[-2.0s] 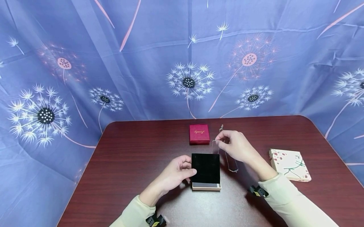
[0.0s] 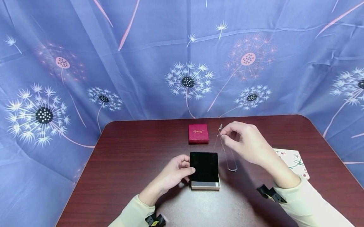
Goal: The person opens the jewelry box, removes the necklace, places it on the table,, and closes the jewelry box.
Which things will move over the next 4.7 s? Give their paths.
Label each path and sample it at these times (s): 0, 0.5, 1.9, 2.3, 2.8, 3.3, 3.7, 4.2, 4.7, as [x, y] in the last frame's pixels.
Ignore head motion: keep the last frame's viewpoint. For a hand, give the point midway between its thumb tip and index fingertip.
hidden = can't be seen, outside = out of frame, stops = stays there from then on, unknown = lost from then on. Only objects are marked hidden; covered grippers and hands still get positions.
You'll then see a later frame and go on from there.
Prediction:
thin gold necklace with bar pendant: [217, 142] [226, 139] [245, 121] [242, 119] [240, 112] [239, 126] [239, 131] [239, 135] [240, 138]
right hand: [225, 137] [232, 130] [254, 104] [252, 99] [248, 97] [249, 111] [249, 119] [252, 128] [255, 138]

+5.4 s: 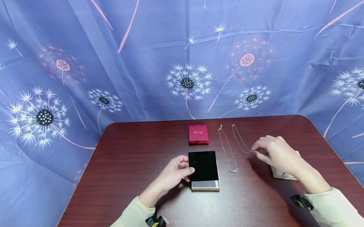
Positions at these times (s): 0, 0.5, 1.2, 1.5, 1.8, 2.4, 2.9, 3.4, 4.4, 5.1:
black velvet box insert: [203, 166] [203, 166] [203, 165] [203, 166] [202, 166] [203, 166] [203, 166] [203, 166] [205, 166] [213, 166]
right hand: [256, 153] [255, 160] [253, 169] [254, 170] [254, 173] [254, 173] [254, 173] [242, 163] [218, 165] [225, 166]

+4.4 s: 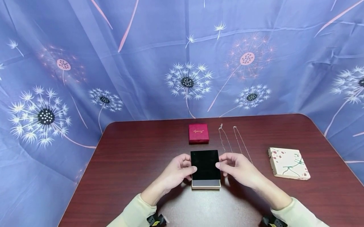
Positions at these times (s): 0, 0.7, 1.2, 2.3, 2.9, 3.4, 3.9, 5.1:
black velvet box insert: [205, 165] [213, 165] [212, 168] [213, 168] [217, 166] [214, 167] [209, 168] [204, 170]
right hand: [218, 164] [225, 165] [225, 168] [225, 167] [229, 165] [225, 165] [221, 167] [215, 168]

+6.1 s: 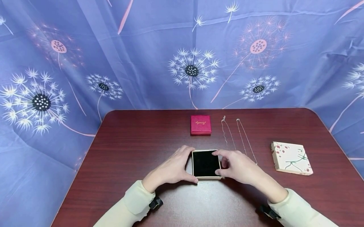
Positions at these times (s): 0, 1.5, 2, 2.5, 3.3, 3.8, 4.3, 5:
cream floral box lid: [292, 158] [292, 158] [292, 158] [292, 158] [290, 157] [290, 157] [286, 151] [256, 150]
right hand: [215, 163] [216, 162] [232, 154] [254, 150] [290, 156] [291, 159] [287, 153] [255, 151]

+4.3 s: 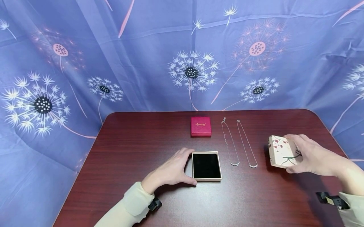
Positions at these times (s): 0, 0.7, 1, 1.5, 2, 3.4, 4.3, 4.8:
cream floral box lid: [286, 152] [254, 151] [237, 154] [219, 158] [209, 161] [205, 165] stops
right hand: [287, 154] [255, 152] [238, 154] [220, 159] [211, 161] [207, 166] [215, 166] [218, 166]

